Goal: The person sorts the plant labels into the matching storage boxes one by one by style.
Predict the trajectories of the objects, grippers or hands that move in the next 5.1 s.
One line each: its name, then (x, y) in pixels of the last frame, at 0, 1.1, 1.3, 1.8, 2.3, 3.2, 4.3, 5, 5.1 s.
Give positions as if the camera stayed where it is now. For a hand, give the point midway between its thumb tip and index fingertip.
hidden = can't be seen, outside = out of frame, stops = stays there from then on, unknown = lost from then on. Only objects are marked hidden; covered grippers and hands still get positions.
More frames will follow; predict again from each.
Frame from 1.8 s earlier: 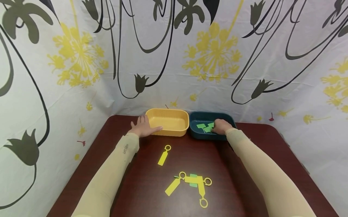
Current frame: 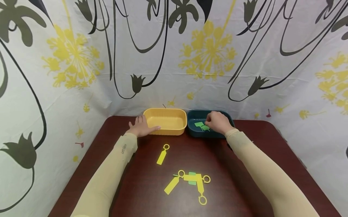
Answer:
right hand: (209, 124) (201, 131) (199, 134) (191, 144) (186, 152) (180, 166) (177, 175) stops

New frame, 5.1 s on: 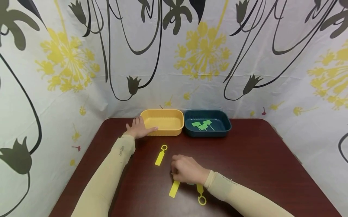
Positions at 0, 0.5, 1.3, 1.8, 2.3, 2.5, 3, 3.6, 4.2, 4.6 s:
green T-shaped plant label: (190, 178) (190, 178) (190, 171) (191, 166) (192, 157) (194, 153) (196, 145) (200, 133) (204, 126) (206, 124)
yellow ring-top plant label: (175, 187) (177, 195) stops
right hand: (178, 175) (178, 170) (180, 161) (182, 155) (185, 147) (187, 143) (190, 135) (195, 123) (200, 115) (203, 114)

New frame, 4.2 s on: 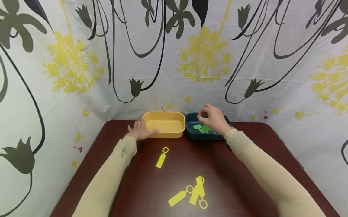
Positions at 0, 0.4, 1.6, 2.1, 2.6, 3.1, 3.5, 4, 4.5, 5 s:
right hand: (202, 118) (205, 116) (207, 121) (208, 125) (207, 126) (207, 123) (203, 122) (200, 125) (205, 129) (215, 126)

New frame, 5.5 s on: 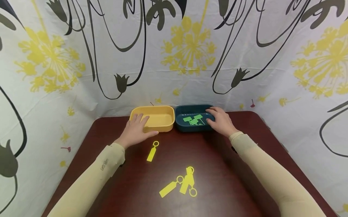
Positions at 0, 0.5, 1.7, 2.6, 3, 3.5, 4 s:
yellow ring-top plant label: (169, 188) (169, 188) (169, 188) (172, 189) (173, 188) (176, 183) (172, 162)
left hand: (156, 125) (166, 138) (174, 189) (172, 191) (173, 190) (176, 186) (173, 165)
right hand: (209, 115) (214, 115) stops

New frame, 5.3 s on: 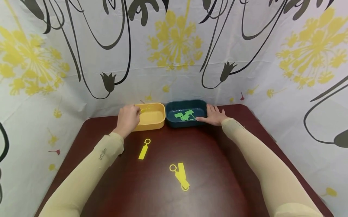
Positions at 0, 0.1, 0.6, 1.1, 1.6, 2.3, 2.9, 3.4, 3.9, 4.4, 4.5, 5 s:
yellow ring-top plant label: (141, 111) (140, 111) (136, 110) (135, 114) (135, 117) (135, 120) (129, 121) stops
left hand: (143, 112) (142, 112) (134, 114) (134, 116) (134, 118) (136, 118) (133, 114) (130, 114) (135, 119) (144, 134) (144, 137) (147, 148)

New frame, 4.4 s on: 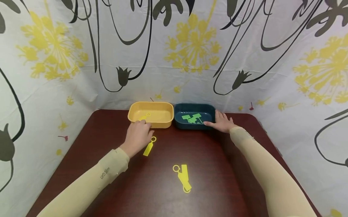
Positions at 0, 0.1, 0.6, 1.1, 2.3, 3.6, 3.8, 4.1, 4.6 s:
yellow ring-top plant label: (149, 148) (149, 148) (149, 148) (149, 148) (153, 151) (156, 143) (156, 137) (156, 130) (154, 122)
left hand: (154, 132) (155, 135) (156, 146) (153, 151) (150, 155) (153, 147) (153, 142) (154, 134) (152, 125)

